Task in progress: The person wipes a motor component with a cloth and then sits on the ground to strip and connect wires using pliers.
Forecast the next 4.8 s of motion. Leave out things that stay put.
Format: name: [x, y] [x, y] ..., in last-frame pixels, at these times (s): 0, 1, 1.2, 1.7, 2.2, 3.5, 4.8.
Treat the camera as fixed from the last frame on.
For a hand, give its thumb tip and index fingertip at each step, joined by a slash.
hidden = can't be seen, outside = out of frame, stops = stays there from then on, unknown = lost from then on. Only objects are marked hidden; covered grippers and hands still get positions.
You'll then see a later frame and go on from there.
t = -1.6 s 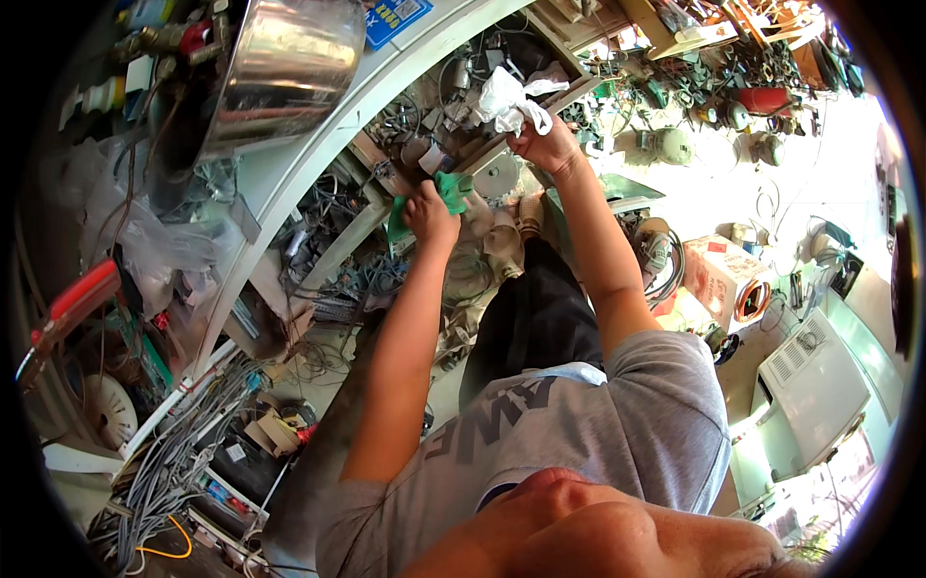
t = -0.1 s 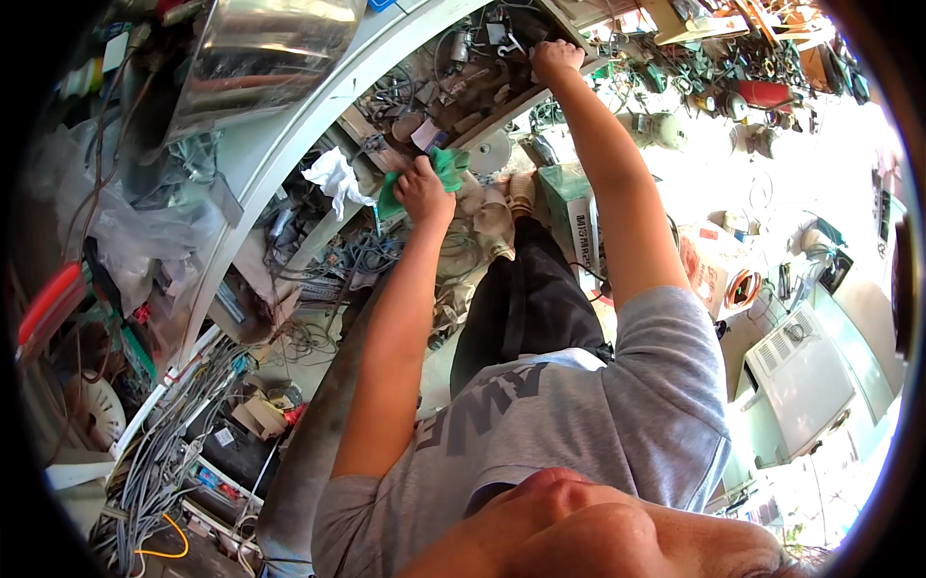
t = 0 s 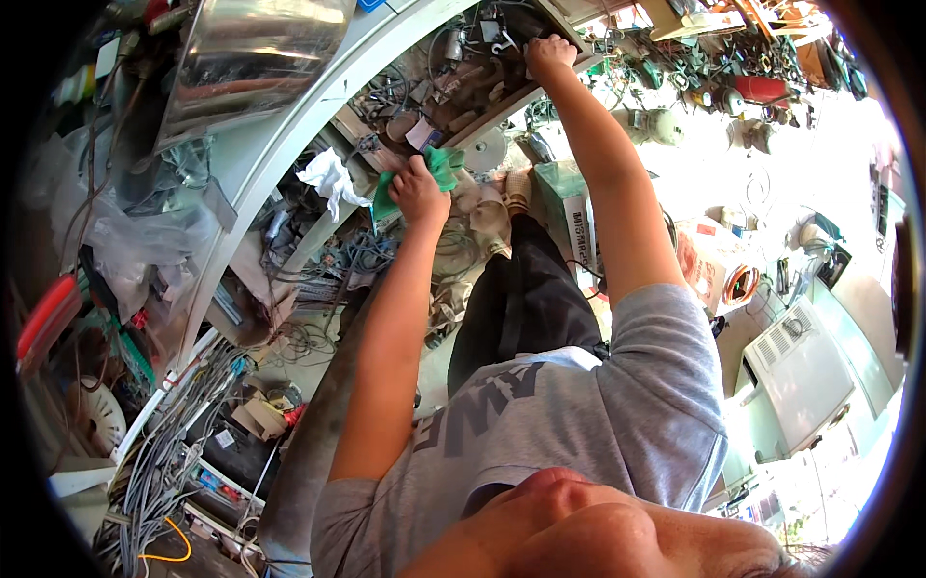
green cloth: [424, 176] [422, 168] [420, 166] [401, 134] [409, 141] [422, 181] [425, 175]
small white paper scrap: hidden [587, 159] [586, 209] [609, 313] hidden hidden hidden
left hand: [445, 188]/[422, 164] [437, 180]/[412, 161] [432, 175]/[408, 156] [404, 156]/[373, 125] [409, 163]/[387, 138] [432, 182]/[425, 170] [432, 173]/[426, 164]
right hand: [529, 47]/[540, 46] [590, 155]/[581, 147] [583, 208]/[577, 203] [609, 310]/[606, 306] [638, 301]/[629, 294] [507, 50]/[510, 47] [539, 49]/[520, 56]

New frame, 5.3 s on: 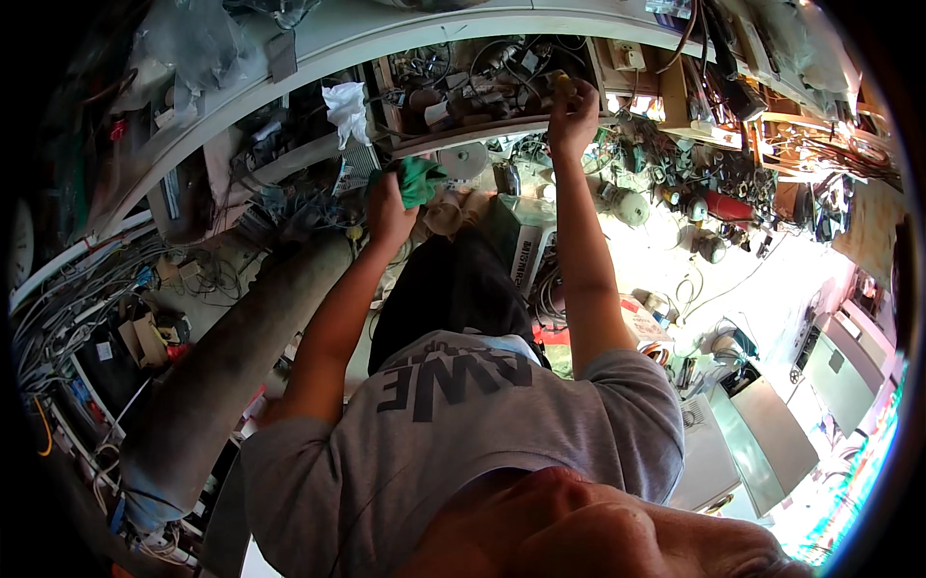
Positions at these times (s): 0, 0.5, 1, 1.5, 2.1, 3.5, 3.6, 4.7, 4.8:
green cloth: [415, 181] [363, 216] [320, 219] [266, 211] [238, 219] [182, 127] [181, 127] [163, 175] [156, 179]
small yellow tape roll: [563, 87] [564, 98] [532, 122] [289, 119] [142, 59] [145, 92] [142, 93] [173, 98] [189, 74]
clear plastic bag: [195, 51] [195, 51] [195, 51] [195, 51] [195, 51] [142, 46] [138, 49] [144, 94] [146, 87]
left hand: [415, 199]/[398, 173] [377, 231]/[340, 217] [322, 216]/[304, 201] [266, 213]/[235, 194] [201, 187]/[203, 175] [152, 81]/[155, 68] [151, 82]/[154, 70] [143, 124]/[136, 109] [133, 135]/[126, 129]
right hand: [552, 93]/[565, 88] [558, 99]/[569, 87] [522, 122]/[546, 113] [315, 123]/[313, 89] [164, 52]/[158, 18] [144, 83]/[144, 62] [141, 85]/[142, 64] [198, 84]/[180, 73] [211, 59]/[202, 43]

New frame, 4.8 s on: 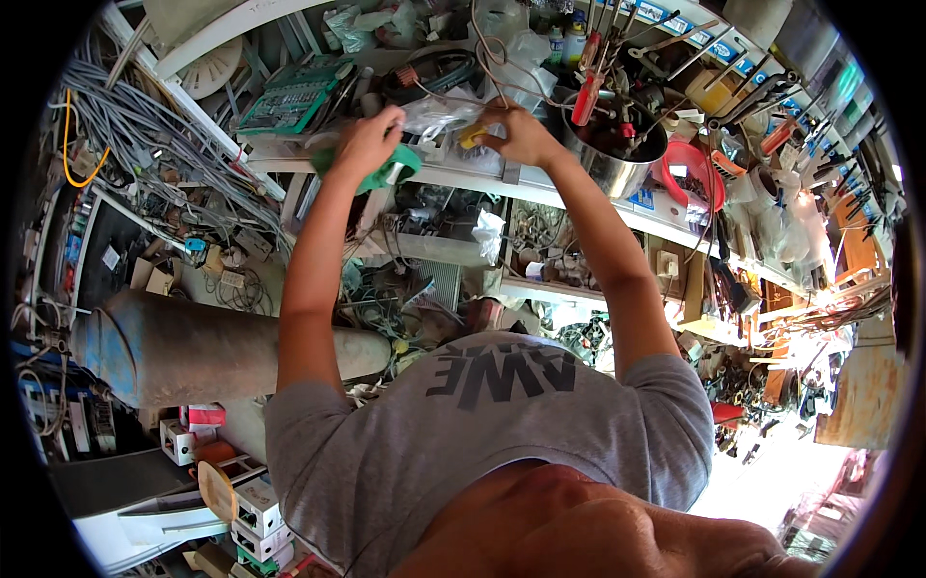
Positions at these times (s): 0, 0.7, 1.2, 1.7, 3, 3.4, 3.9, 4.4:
green cloth: [385, 169] [410, 177] [403, 193] [426, 192] [565, 349] [573, 370] [570, 374] [607, 371]
small yellow tape roll: [472, 137] [478, 147] [467, 144] [432, 122] [417, 129] hidden hidden hidden
clear plastic bag: [443, 117] [449, 126] [430, 129] [436, 129] [484, 145] stops
left hand: [400, 130]/[396, 122] [420, 132]/[411, 122] [414, 160]/[414, 148] [423, 157]/[407, 141] [541, 314]/[540, 315] [589, 286]/[588, 286] [632, 261]/[622, 263] [591, 247]/[589, 262]
right hand: [482, 141]/[480, 127] [490, 155]/[490, 138] [481, 137]/[455, 134] [430, 128]/[440, 117] [564, 356]/[581, 349] [578, 368]/[584, 372] [575, 375]/[580, 377] [609, 368]/[626, 375]

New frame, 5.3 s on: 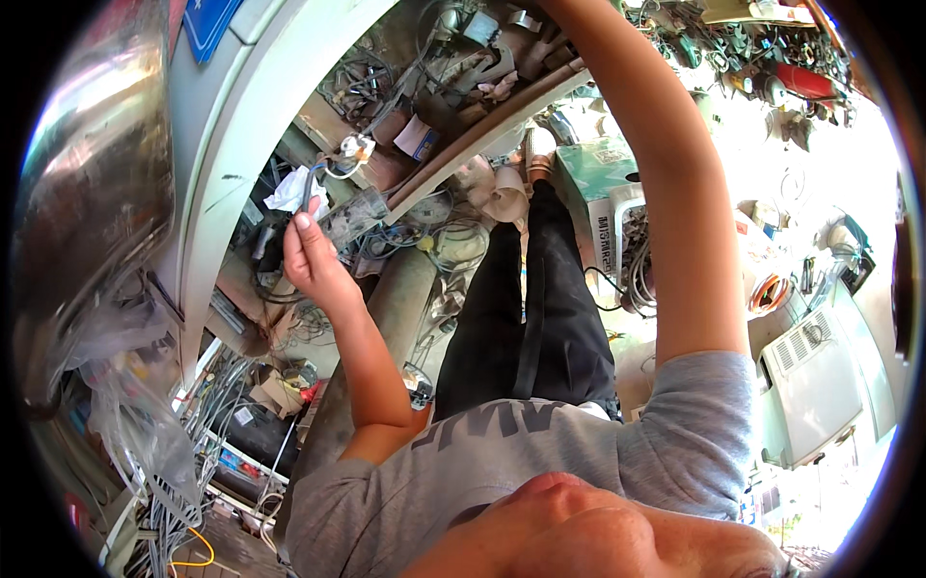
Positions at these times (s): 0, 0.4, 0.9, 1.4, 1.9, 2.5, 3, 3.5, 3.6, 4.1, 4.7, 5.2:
dusty grey capacitor with cable: [352, 218] [368, 242] [399, 256] [401, 270] [376, 275] [399, 254] [434, 255] [456, 206] [445, 201] [423, 232] [403, 287] [262, 253]
dark cylindrical capacitor with cable: hidden hidden hidden [420, 82] [445, 141] [452, 194] [442, 268] [480, 283] [494, 267] [436, 213] [350, 281] [233, 268]
left hand: [300, 215]/[312, 197] [300, 248]/[321, 226] [346, 251]/[367, 243] [365, 274]/[380, 269] [422, 304]/[427, 300] [418, 278]/[411, 274] [408, 244]/[430, 254] [430, 219]/[448, 224] [419, 222]/[434, 229] [426, 237]/[458, 243] [355, 328]/[385, 326] [227, 285]/[244, 275]
right hand: outside outside [388, 10]/outside [430, 106]/[431, 82] [463, 206]/[473, 186] [459, 254]/[447, 215] [462, 326]/[457, 301] [498, 328]/[498, 306] [520, 307]/[520, 285] [456, 321]/[437, 292] [483, 290]/[482, 270] [334, 219]/[326, 204]

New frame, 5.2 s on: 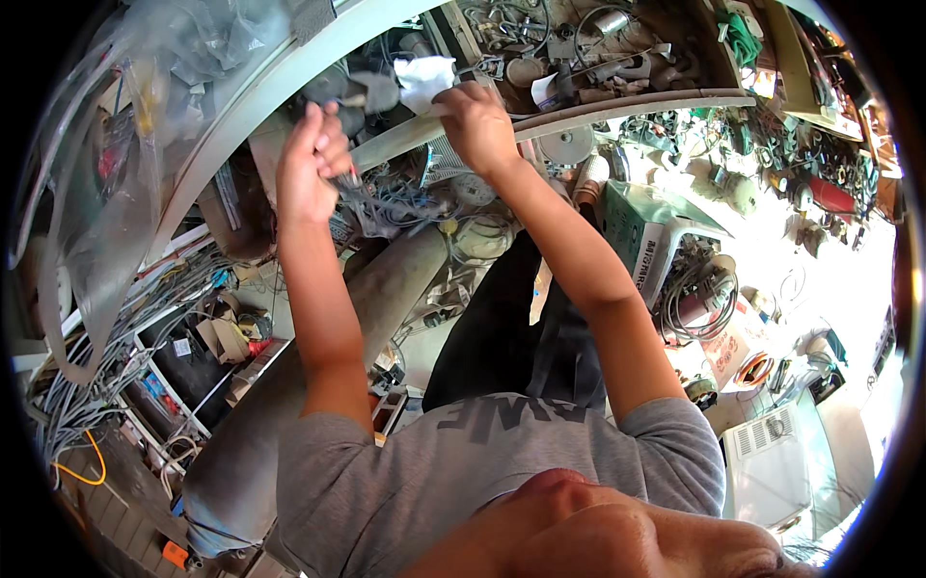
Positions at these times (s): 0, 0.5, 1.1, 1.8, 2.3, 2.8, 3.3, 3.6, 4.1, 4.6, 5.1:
large crumpled white tissue: [424, 82] [540, 142] [641, 192] [678, 48] [651, 52] stops
dusty grey capacitor with cable: [375, 92] [414, 66] hidden hidden hidden hidden hidden hidden hidden hidden hidden
grey metal motor with cable: hidden hidden hidden outside [650, 144] [702, 291] [735, 340] [697, 401] [626, 396] [642, 473] [648, 506]
left hand: [307, 106]/[332, 107] [384, 76]/[389, 82] [483, 13]/outside outside [601, 214]/[623, 199] [459, 205]/[470, 190] [644, 338]/[660, 262] [669, 337]/[712, 315] [458, 325]/[705, 344] [448, 439]/[713, 350] [477, 433]/[727, 442]
right hand: [444, 116]/[444, 98] [559, 170]/[561, 165] [656, 209]/[653, 202] [689, 86]/[704, 74] [691, 149]/[616, 118] [732, 292]/[697, 237] [699, 381]/[793, 291] [723, 482]/[838, 375] [690, 445]/[700, 420] [648, 502]/[655, 517] [633, 526]/[639, 543]

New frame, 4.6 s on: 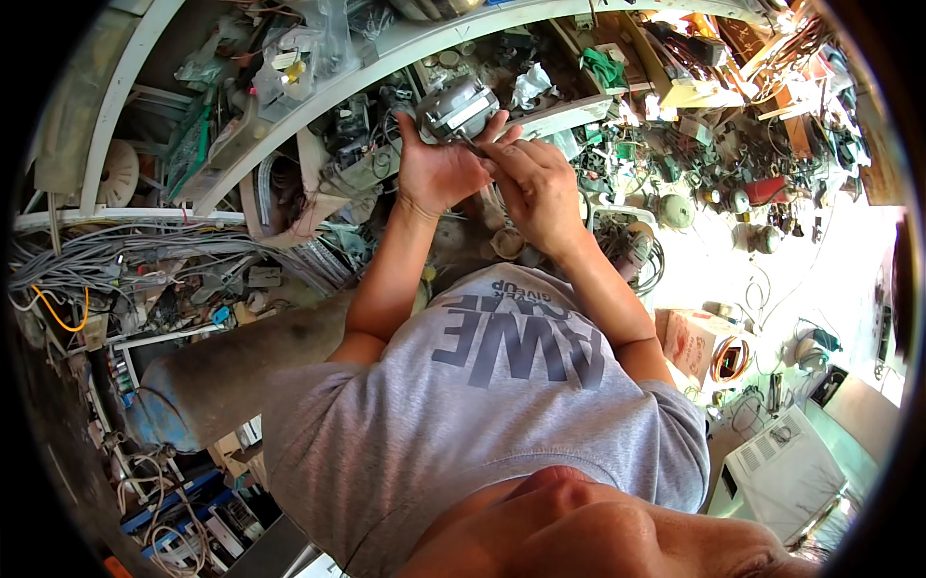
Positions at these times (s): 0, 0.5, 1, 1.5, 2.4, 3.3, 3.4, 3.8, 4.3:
grey metal motor with cable: [457, 110] [468, 123] [461, 129] [452, 136] stops
left hand: [395, 110]/[485, 97] [404, 112]/[500, 107] [399, 118]/[495, 114] [392, 126]/[487, 122] unknown
right hand: [496, 167]/[489, 148] [494, 181]/[488, 163] [490, 189]/[484, 171] [484, 197]/[475, 177] [480, 208]/[469, 188] stops

